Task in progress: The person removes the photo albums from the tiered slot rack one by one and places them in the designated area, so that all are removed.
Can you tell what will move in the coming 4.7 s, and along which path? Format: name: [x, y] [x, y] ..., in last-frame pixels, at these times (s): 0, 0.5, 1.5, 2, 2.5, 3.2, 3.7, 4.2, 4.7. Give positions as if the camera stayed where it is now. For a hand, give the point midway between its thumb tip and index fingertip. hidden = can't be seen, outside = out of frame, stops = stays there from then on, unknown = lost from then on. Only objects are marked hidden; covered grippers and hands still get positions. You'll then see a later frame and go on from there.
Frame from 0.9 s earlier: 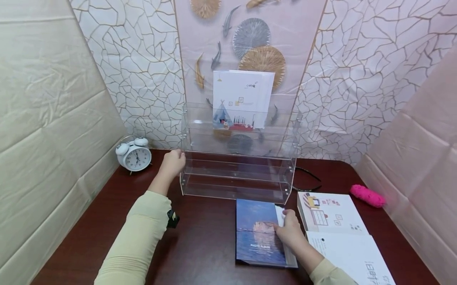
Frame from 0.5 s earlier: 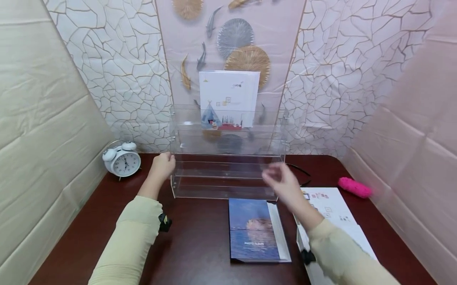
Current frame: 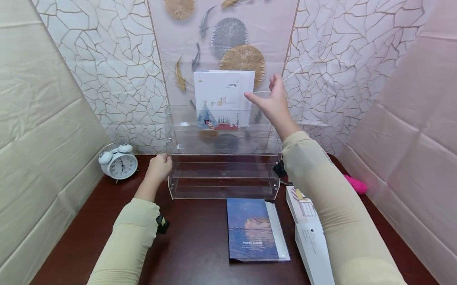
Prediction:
white photo album with teepee illustration: [224, 100] [223, 100] [220, 97] [222, 92] [228, 83] [234, 76] [220, 133] [205, 181] [194, 217]
right hand: [264, 84] [248, 93] [244, 87] [245, 82] [254, 73] [261, 69] [245, 126] [229, 168] [217, 199]

